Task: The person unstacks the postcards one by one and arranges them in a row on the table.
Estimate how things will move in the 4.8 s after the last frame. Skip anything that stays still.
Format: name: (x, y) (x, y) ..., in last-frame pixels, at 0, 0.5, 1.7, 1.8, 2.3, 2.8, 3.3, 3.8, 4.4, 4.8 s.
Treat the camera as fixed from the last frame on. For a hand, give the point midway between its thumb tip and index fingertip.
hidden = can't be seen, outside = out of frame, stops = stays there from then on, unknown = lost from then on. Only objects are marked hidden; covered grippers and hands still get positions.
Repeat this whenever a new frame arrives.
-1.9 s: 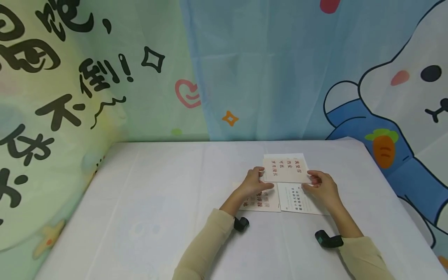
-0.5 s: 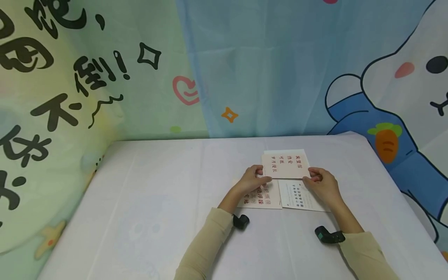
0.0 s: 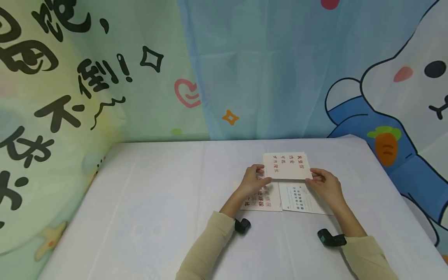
cream postcard with red writing: (287, 166) (286, 166) (271, 173) (270, 173) (266, 175) (257, 176) (246, 179) (234, 182) (219, 185) (214, 188)
left hand: (275, 171) (274, 172) (256, 178) (256, 178) (252, 180) (244, 182) (234, 185) (222, 188) (207, 191) (202, 192)
right hand: (315, 173) (314, 173) (299, 179) (298, 179) (295, 181) (287, 184) (276, 186) (264, 188) (249, 191) (243, 194)

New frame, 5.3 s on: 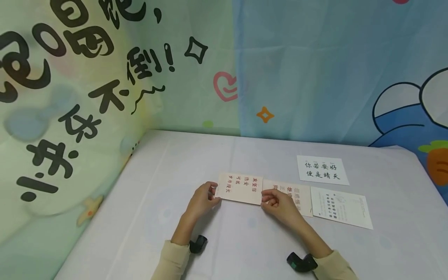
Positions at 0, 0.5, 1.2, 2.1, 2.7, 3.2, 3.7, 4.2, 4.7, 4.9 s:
left hand: (228, 191) (227, 191) (227, 193) (238, 187) (252, 186) (265, 186) (276, 186) (293, 187) (300, 183) (301, 181)
right hand: (270, 197) (268, 199) (268, 199) (280, 194) (291, 192) (302, 193) (316, 192) (332, 189) (342, 186) (346, 185)

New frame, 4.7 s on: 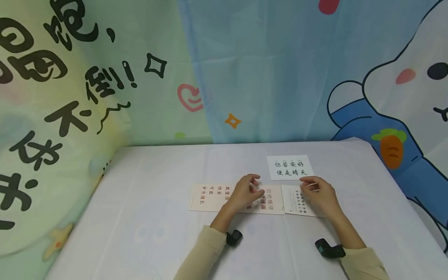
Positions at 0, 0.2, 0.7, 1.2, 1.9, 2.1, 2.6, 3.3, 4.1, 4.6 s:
white postcard with large dark calligraphy: (290, 167) (290, 167) (290, 167) (290, 167) (290, 168) (290, 168) (288, 167) (286, 167) (282, 166) (276, 166)
left hand: (269, 182) (271, 180) (274, 175) (277, 172) (279, 172) (279, 172) (276, 169) (275, 169) (270, 168) (264, 167)
right hand: (308, 181) (311, 179) (314, 176) (314, 174) (315, 174) (315, 174) (313, 172) (312, 172) (310, 173) (303, 172)

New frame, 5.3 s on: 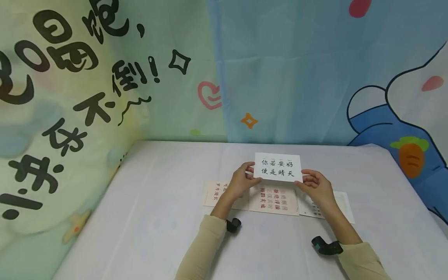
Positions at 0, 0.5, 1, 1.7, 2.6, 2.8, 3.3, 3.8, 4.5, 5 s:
white postcard with large dark calligraphy: (278, 167) (270, 169) (258, 171) (244, 175) (228, 178) (224, 179) (215, 180) (206, 181) (197, 184) (190, 185)
left hand: (266, 170) (259, 172) (248, 174) (234, 178) (218, 181) (214, 181) (205, 182) (197, 184) (188, 186) (181, 186)
right hand: (305, 174) (298, 176) (287, 179) (273, 182) (256, 185) (252, 185) (243, 186) (234, 187) (224, 190) (217, 190)

